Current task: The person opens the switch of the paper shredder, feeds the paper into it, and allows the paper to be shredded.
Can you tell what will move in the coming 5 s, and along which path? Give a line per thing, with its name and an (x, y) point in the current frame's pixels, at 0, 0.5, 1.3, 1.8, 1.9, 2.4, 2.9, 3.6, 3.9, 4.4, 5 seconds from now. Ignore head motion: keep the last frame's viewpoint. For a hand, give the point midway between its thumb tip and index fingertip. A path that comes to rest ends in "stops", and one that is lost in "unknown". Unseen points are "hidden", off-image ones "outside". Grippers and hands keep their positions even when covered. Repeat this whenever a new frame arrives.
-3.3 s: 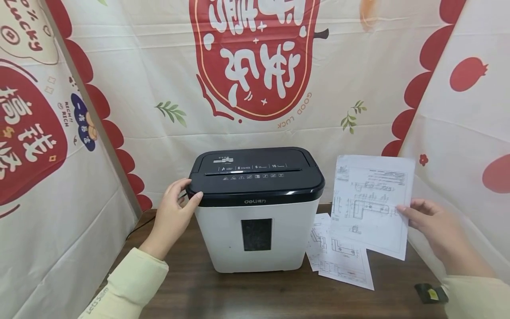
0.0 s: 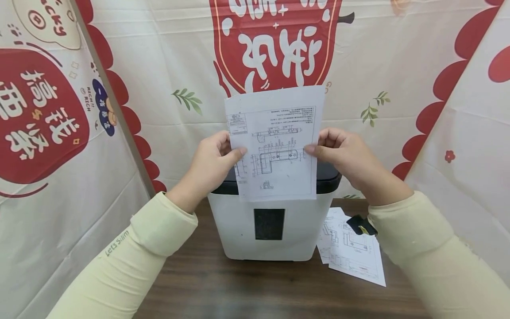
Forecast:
white sheet with technical drawing: (276, 146) (275, 132) (270, 116) (268, 114) (268, 114) (268, 120) (268, 124) (269, 134) (269, 138) (269, 145) (270, 150)
left hand: (255, 145) (255, 129) (252, 116) (251, 115) (251, 115) (252, 118) (253, 123) (255, 134) (256, 138) (256, 140) (252, 145)
right hand: (313, 147) (311, 132) (304, 120) (300, 118) (300, 118) (299, 123) (299, 126) (299, 134) (297, 137) (297, 141) (299, 142)

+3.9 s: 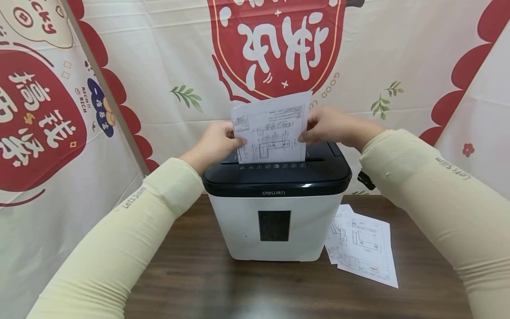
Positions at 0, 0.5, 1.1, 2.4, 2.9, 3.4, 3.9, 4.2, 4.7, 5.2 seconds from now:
white sheet with technical drawing: (272, 136) (273, 144) (273, 149) hidden hidden hidden hidden hidden hidden hidden
left hand: (258, 137) (258, 139) (254, 145) (254, 146) (248, 145) (237, 149) (228, 156) (224, 162) (222, 168) (222, 170)
right hand: (302, 135) (302, 139) (304, 140) (317, 135) (337, 129) (350, 136) (361, 149) (368, 162) (379, 181) (386, 203)

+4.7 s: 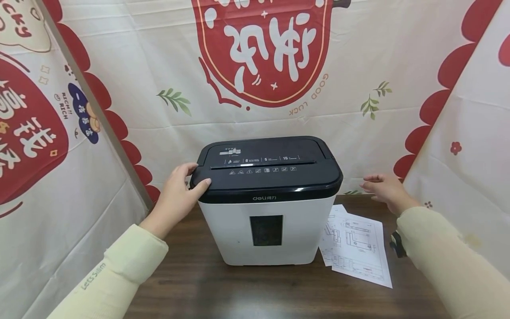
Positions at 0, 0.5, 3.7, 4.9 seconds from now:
white sheet with technical drawing and red stamp: (360, 248) (360, 248) hidden (370, 237)
right hand: (369, 181) (378, 202) unknown

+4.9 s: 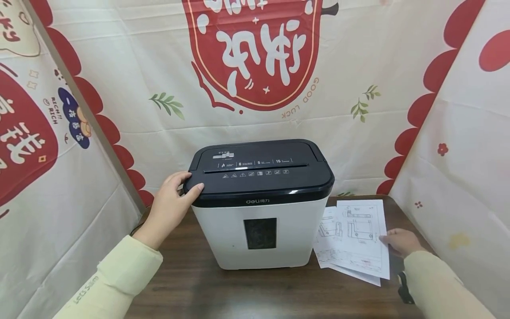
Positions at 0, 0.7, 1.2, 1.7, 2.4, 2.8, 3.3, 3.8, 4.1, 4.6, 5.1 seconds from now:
white sheet with technical drawing and red stamp: (362, 237) (367, 215) (369, 199) (377, 178) (392, 151) (398, 138) (387, 132) (364, 127) (341, 128) (308, 127) (278, 127)
left hand: (205, 180) (204, 179) (204, 180) (204, 179) (204, 179) (204, 179) (203, 175) (205, 169) (206, 161) (221, 145) (236, 129)
right hand: (390, 240) (396, 218) (401, 203) (411, 181) (428, 155) (436, 140) (429, 133) (408, 127) (384, 127) (349, 125) (321, 125)

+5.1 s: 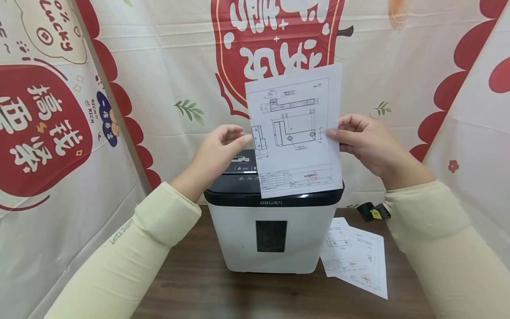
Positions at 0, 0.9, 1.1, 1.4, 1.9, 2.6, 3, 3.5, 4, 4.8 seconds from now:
white sheet with technical drawing and red stamp: (295, 134) (276, 126) (275, 124) (275, 124) (272, 126) (272, 128) (271, 132) (271, 137) (269, 143) (272, 155)
left hand: (257, 134) (253, 125) (253, 123) (252, 122) (251, 121) (251, 123) (252, 128) (251, 136) (251, 144) (252, 155)
right hand: (335, 134) (315, 126) (314, 127) (312, 130) (306, 131) (304, 132) (302, 137) (302, 142) (301, 146) (300, 153)

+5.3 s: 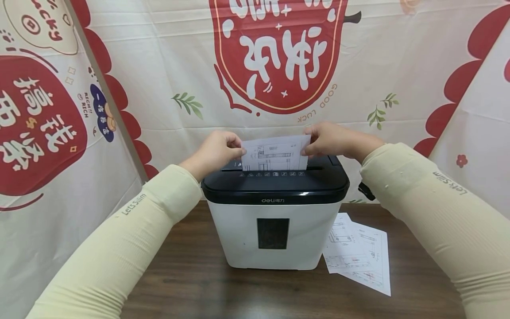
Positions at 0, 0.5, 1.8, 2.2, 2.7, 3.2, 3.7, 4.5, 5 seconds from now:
left hand: (253, 153) (255, 157) (248, 151) (240, 153) (232, 160) (225, 167) (225, 173) stops
right hand: (305, 150) (310, 156) (324, 142) (338, 140) (352, 147) (362, 158) (367, 172) (368, 192) (371, 208)

